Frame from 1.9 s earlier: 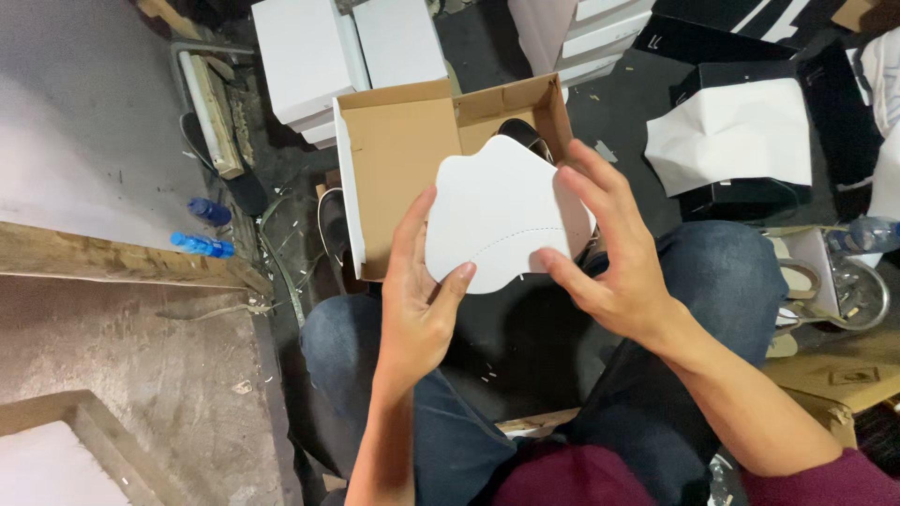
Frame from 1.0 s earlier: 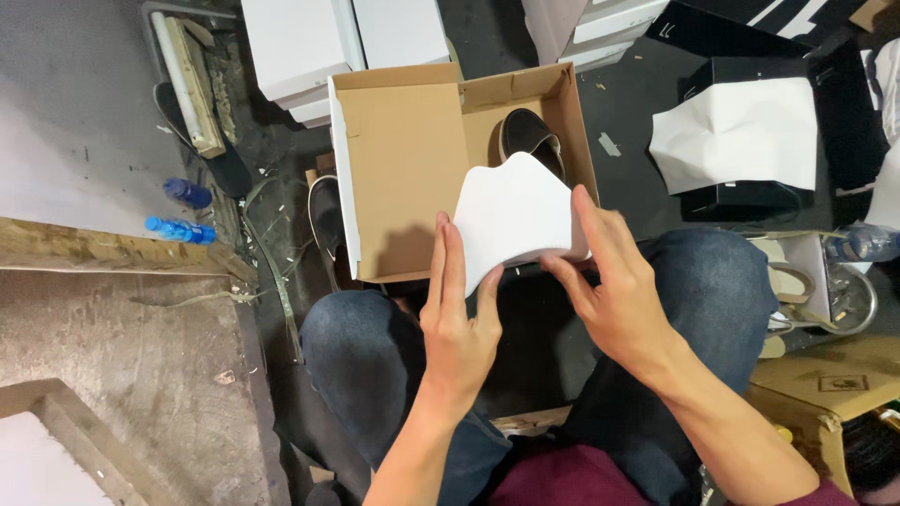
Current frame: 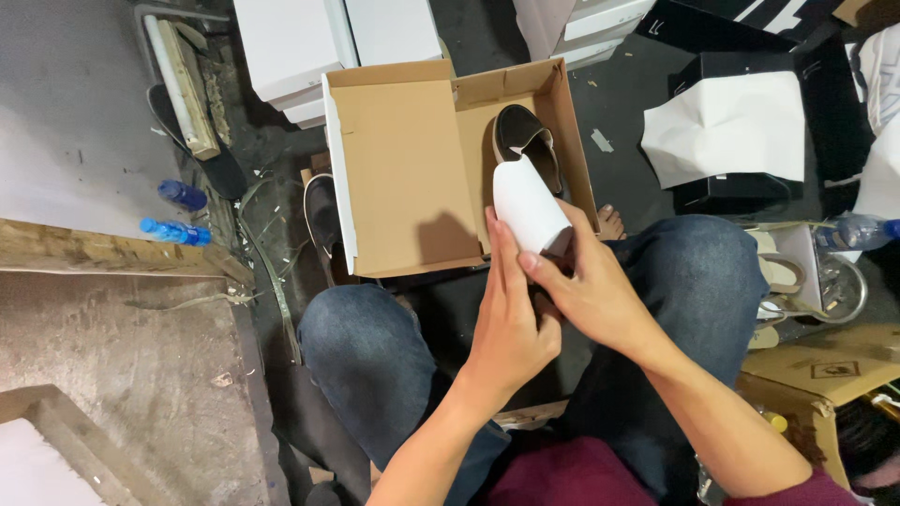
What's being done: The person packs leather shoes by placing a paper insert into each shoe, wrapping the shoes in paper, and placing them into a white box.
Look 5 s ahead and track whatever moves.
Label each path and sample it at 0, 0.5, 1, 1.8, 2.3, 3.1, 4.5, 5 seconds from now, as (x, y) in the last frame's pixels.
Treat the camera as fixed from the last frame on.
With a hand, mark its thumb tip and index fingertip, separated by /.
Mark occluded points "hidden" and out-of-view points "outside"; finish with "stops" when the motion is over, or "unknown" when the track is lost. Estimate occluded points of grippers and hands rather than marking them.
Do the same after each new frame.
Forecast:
white paper shoe insert: (530, 208) (563, 129) (536, 152) (529, 150) (541, 144) (537, 133) hidden hidden
black leather slip-on shoe: (529, 148) (529, 148) (565, 161) (539, 174) (548, 153) (543, 126) (702, 79) (664, 235)
left hand: (530, 299)/(498, 226) (521, 173)/(486, 179) (523, 156)/(502, 151) (517, 157)/(518, 157) (532, 167)/(529, 165) (514, 167)/(505, 142) (470, 126)/(467, 109) (514, 142)/(476, 142)
right hand: (521, 254)/(538, 199) (580, 124)/(563, 102) (534, 143)/(534, 139) (534, 146)/(550, 138) (553, 155)/(560, 130) (560, 146)/(575, 138) (556, 113)/(566, 53) (544, 127)/(540, 85)

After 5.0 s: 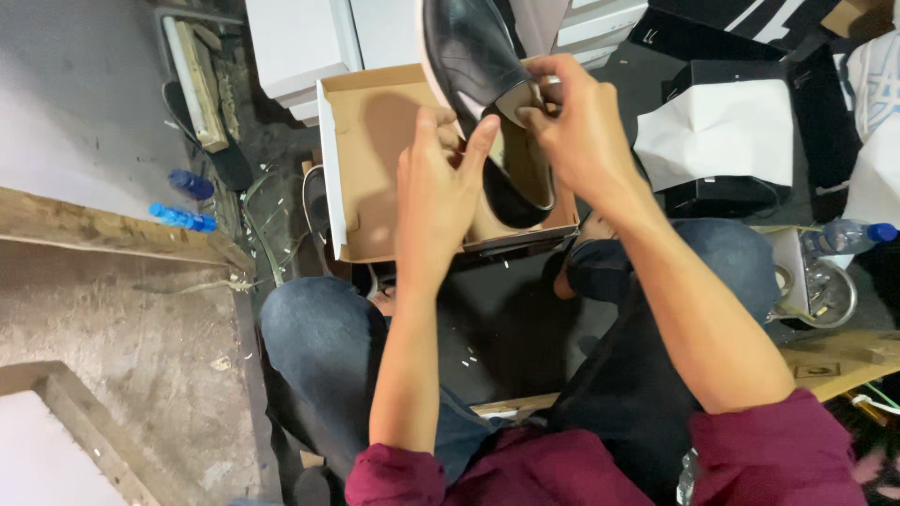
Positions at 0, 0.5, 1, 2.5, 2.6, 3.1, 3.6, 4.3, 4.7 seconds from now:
black leather slip-on shoe: (488, 105) (534, 339) (430, 278) hidden hidden hidden hidden hidden hidden
black leather slip-on shoe: (316, 218) (316, 218) (316, 218) (147, 195) (150, 195) (413, 206) (488, 210) (433, 229) (352, 291)
open white shoebox with brown interior: (436, 166) (456, 150) (453, 149) (451, 132) stops
left hand: (493, 124)/(461, 125) (347, 203)/(340, 209) (355, 180)/(347, 183) (31, 168)/(67, 176) (82, 176)/(134, 172) (366, 153)/(402, 152) (447, 170)/(481, 165) (355, 211)/(417, 191) (359, 346)/(316, 286)
right hand: (526, 114)/(523, 74) (506, 311)/(494, 300) (433, 260)/(431, 242) (242, 293)/(246, 279) (282, 323)/(285, 312) (438, 200)/(422, 172) (502, 198)/(507, 159) (471, 230)/(453, 153) (391, 297)/(367, 273)

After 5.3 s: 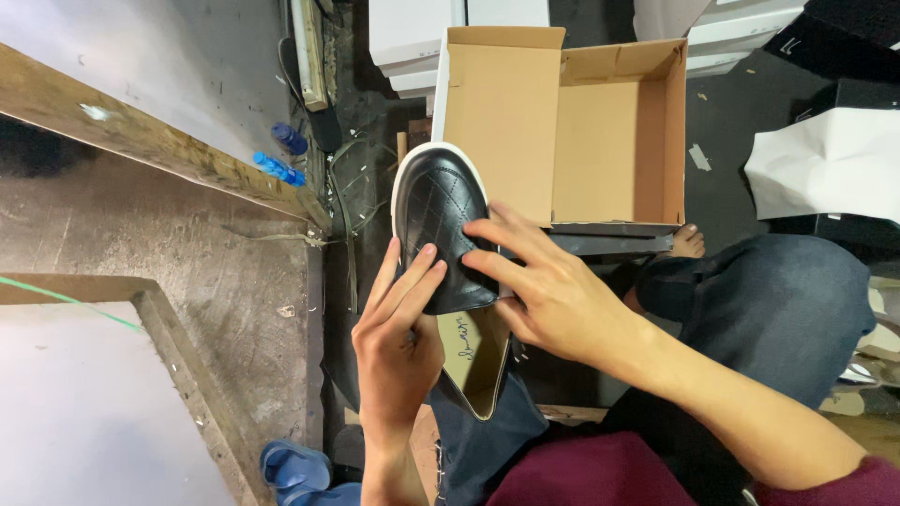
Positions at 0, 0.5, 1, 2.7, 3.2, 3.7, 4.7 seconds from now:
black leather slip-on shoe: (453, 274) (453, 280) (455, 284) hidden hidden (453, 313) (457, 322)
white paper shoe insert: hidden hidden hidden hidden hidden outside (660, 338)
left hand: (404, 316)/(444, 266) (412, 302)/(448, 260) (431, 336)/(409, 270) unknown
right hand: (510, 290)/(467, 261) (504, 293)/(456, 239) (452, 344)/(474, 234) (781, 337)/(801, 329) (780, 335)/(789, 334) outside (659, 400)/(765, 329)

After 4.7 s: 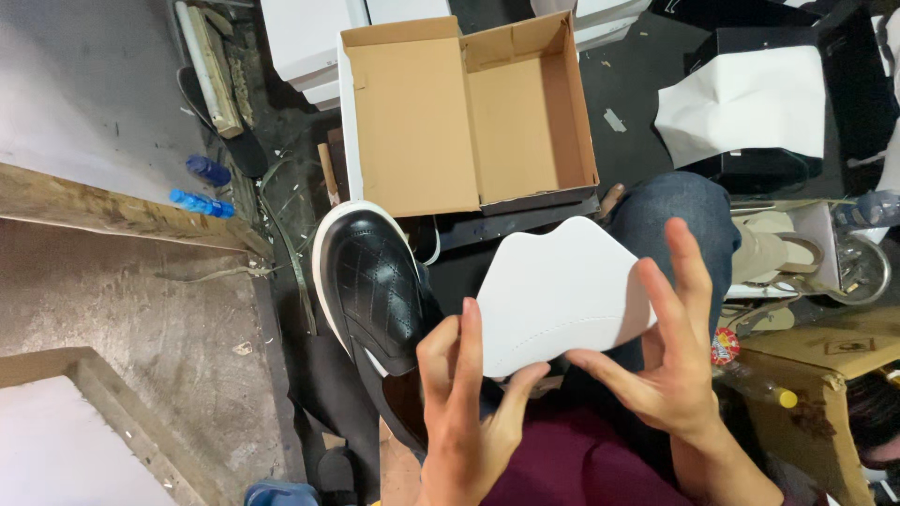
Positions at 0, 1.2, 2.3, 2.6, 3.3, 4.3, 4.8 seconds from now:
white paper shoe insert: (560, 295) (499, 407) (415, 388) (407, 387) (408, 380) hidden hidden
left hand: (540, 362)/(470, 313) (507, 479)/(476, 441) (409, 419)/(372, 396) (387, 406)/(362, 393) (395, 412)/(381, 399) (384, 383)/(350, 347) (375, 393)/(337, 353)
right hand: (576, 353)/(641, 267) (503, 491)/(501, 351) (441, 395)/(461, 370) (439, 404)/(444, 364) (435, 389)/(435, 356) (416, 350)/(442, 327) (431, 352)/(443, 335)

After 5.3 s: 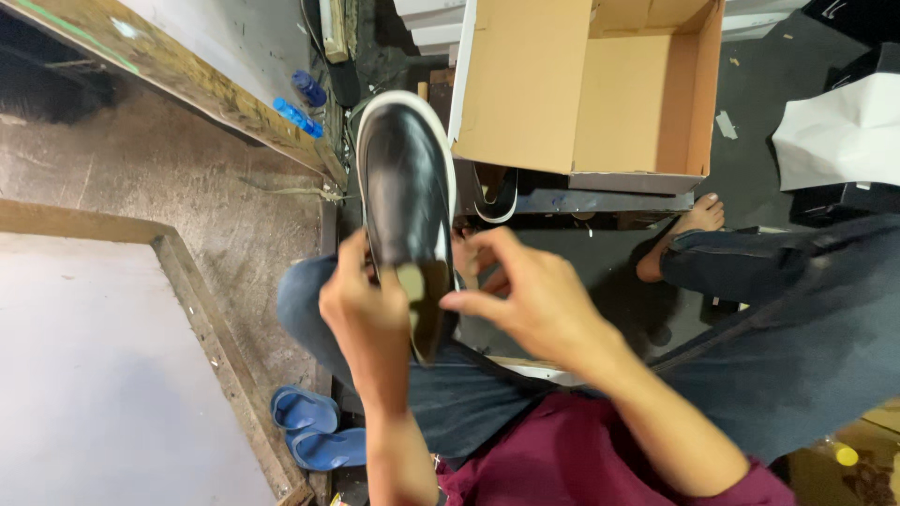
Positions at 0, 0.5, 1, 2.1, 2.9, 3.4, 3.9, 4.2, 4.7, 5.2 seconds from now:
black leather slip-on shoe: (408, 225) (432, 163) (442, 166) (457, 193) stops
white wrapping paper sheet: hidden hidden hidden outside outside (895, 117) outside outside (697, 142) (583, 205)
left hand: (381, 271)/(372, 230) (415, 165)/(406, 154) (428, 158)/(422, 147) (449, 146)/(418, 134) unknown
right hand: (449, 296)/(474, 253) (585, 254)/(589, 237) (579, 255)/(579, 236) (897, 154)/(881, 159) (864, 181)/(864, 180) (872, 164)/(875, 161) outside outside (634, 246)/(641, 240) (686, 135)/(649, 166)

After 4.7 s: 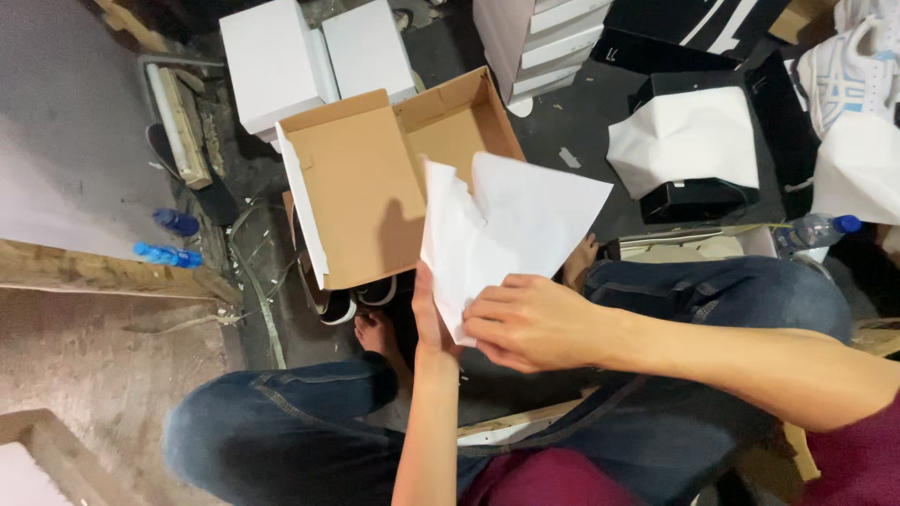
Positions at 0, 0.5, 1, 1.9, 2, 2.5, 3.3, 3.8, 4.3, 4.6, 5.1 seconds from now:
white wrapping paper sheet: (499, 232) (438, 299) (473, 219) (519, 135) (519, 130) (493, 159) (493, 155) (489, 159) (482, 164) stops
left hand: (415, 255)/(469, 237) (376, 323)/(393, 279) (391, 274)/(381, 249) (427, 214)/(391, 180) (441, 205)/(404, 172) (490, 96)/(484, 75) (478, 91)/(477, 86) (486, 168)/(461, 155) (480, 186)/(460, 155) (477, 190)/(460, 159) (475, 198)/(457, 158)
right hand: (475, 343)/(483, 331) (497, 220)/(490, 242) (575, 129)/(568, 110) (602, 57)/(614, 25) (604, 57)/(620, 21) (527, 132)/(544, 131) (527, 182)/(544, 181) (523, 187)/(544, 182) (506, 199)/(492, 145) (521, 193)/(498, 138) (526, 193)/(496, 148)

